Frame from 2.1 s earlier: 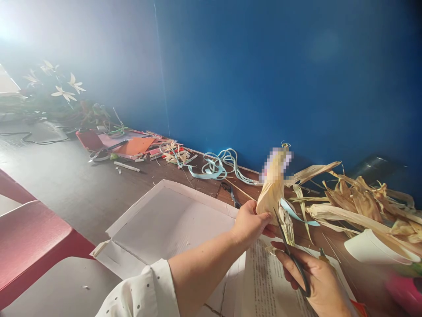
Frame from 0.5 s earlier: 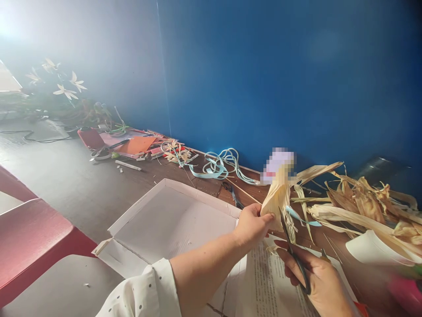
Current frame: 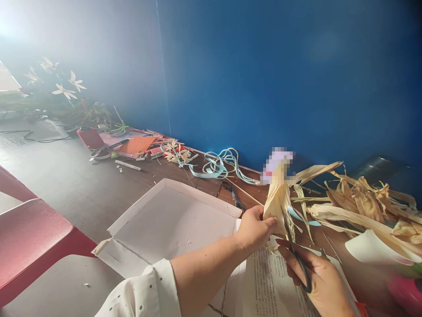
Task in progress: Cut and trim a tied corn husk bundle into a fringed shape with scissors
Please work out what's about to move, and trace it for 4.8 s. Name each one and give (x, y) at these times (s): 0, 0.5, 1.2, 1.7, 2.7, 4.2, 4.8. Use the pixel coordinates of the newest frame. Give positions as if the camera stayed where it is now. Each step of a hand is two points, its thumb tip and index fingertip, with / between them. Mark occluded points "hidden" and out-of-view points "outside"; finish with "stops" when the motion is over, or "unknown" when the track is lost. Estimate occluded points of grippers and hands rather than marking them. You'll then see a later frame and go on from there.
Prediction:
tied corn husk bundle: (277, 197) (272, 199) (274, 203) (274, 204) (279, 213) (278, 213) (275, 206)
black-handled scissors: (293, 248) (293, 251) (295, 253) (295, 253) hidden (300, 257) hidden
left hand: (276, 221)/(272, 222) (278, 215)/(274, 218) (282, 222)/(280, 224) (284, 221)/(280, 225) (287, 230)/(284, 232) (286, 230)/(282, 232) (278, 224)/(276, 227)
right hand: (280, 254)/(277, 244) (280, 252)/(276, 246) (280, 257)/(283, 260) (282, 254)/(284, 260) unknown

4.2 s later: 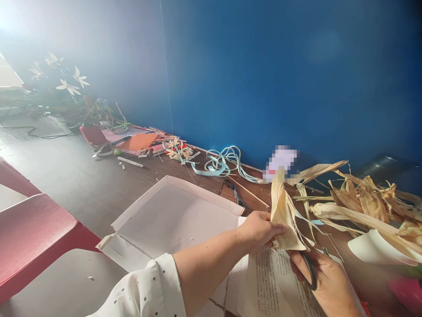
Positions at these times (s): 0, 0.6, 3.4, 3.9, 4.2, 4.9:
tied corn husk bundle: (282, 211) (278, 204) (263, 182) (249, 175) (247, 172) (253, 178)
black-handled scissors: (303, 255) hidden hidden (291, 235) (283, 239) (285, 239)
left hand: (289, 228)/(285, 230) (281, 222)/(278, 225) (260, 200)/(262, 199) (250, 191)/(250, 191) (249, 188)/(247, 191) (259, 197)/(255, 199)

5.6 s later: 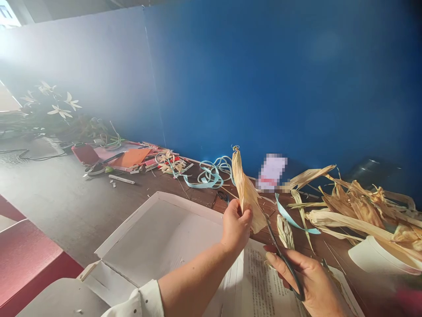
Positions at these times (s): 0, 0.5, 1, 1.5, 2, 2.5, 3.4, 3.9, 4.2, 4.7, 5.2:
tied corn husk bundle: (245, 189) (247, 189) (254, 189) (257, 188) (254, 190) (260, 195) (261, 199) (262, 199) (266, 202) stops
left hand: (250, 207)/(247, 210) (251, 206)/(248, 209) (253, 211)/(250, 212) (256, 211)/(253, 214) (257, 209)/(254, 212) (259, 214)/(255, 216) (263, 217)/(259, 218) (266, 226)/(264, 219) (269, 231)/(266, 225) (267, 231)/(265, 225) (263, 228)/(261, 225)
right hand: (267, 256)/(267, 262) (265, 258)/(263, 256) (266, 257)/(262, 252) (269, 254)/(265, 253) (269, 257)/(266, 255) (269, 257)/(265, 251) (271, 256)/(266, 251) (272, 255)/(268, 253) (272, 255)/(281, 273) (272, 255)/(275, 268) (272, 256)/(265, 253)

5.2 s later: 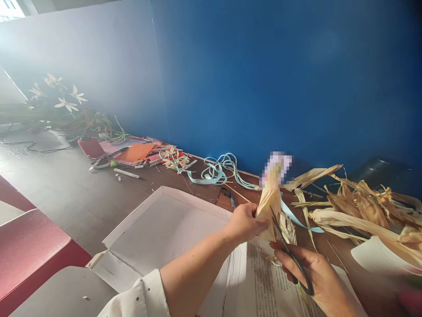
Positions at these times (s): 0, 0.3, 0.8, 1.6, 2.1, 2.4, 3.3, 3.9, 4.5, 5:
tied corn husk bundle: (270, 198) (271, 197) (276, 199) (276, 199) (276, 199) (277, 199) (271, 193) (274, 183) stops
black-handled scissors: (288, 249) (287, 249) (289, 250) (290, 250) (291, 250) (290, 250) (280, 253) stops
left hand: (267, 225)/(265, 221) (265, 224)/(264, 222) (269, 228)/(267, 226) (268, 227)/(265, 227) (266, 227)/(264, 226) (264, 227)/(262, 226) (266, 218)/(263, 217) (265, 211)/(259, 214) (262, 205)/(259, 216) (262, 204)/(258, 216)
right hand: (275, 251)/(268, 249) (273, 252)/(267, 249) (275, 251)/(280, 267) (274, 252)/(289, 274) (274, 252)/(285, 270) (275, 254)/(283, 270) (268, 256)/(264, 251) (269, 259)/(262, 255) stops

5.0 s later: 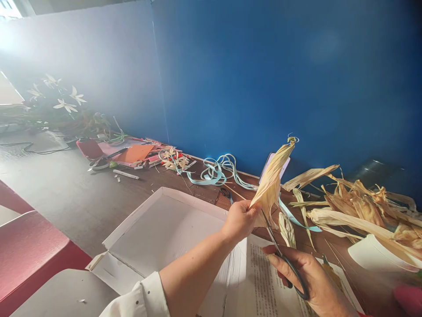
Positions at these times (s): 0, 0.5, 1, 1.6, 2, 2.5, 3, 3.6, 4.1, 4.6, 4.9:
tied corn husk bundle: (270, 182) (264, 182) (257, 184) (257, 187) (257, 191) (256, 193) (259, 197) (257, 200) (257, 205) stops
left hand: (261, 204)/(258, 216) (259, 202)/(257, 214) (258, 205)/(255, 214) (258, 214)/(255, 216) (260, 215)/(258, 218) (258, 214)/(258, 218) (262, 215)/(261, 222) (260, 211)/(258, 214) (263, 217)/(263, 218) stops

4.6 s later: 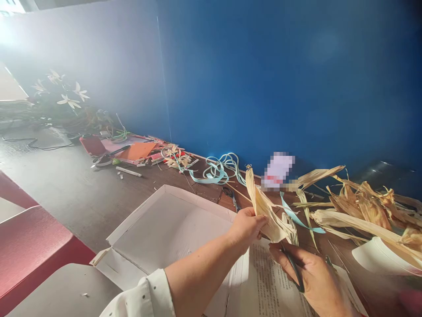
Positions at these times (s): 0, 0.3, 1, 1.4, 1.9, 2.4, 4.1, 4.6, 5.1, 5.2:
tied corn husk bundle: (263, 206) (263, 207) (268, 208) (270, 209) (269, 209) (268, 210) (271, 211) (266, 207) (277, 214) (277, 213)
black-handled scissors: (284, 250) (284, 249) (288, 253) (291, 254) (291, 253) (290, 253) (292, 256) (302, 247) (310, 239) (311, 239)
left hand: (269, 218)/(267, 220) (268, 218)/(268, 219) (269, 224)/(270, 224) (269, 226)/(269, 225) (272, 225)/(273, 227) (274, 225)/(273, 226) (277, 227)/(275, 229) (270, 220)/(268, 222) (279, 232)/(277, 232) (279, 232)/(276, 232)
right hand: (272, 258)/(268, 248) (272, 253)/(270, 255) (273, 256)/(283, 269) (274, 255)/(286, 270) (274, 256)/(283, 267) (275, 256)/(288, 269) (275, 255)/(287, 269) unknown

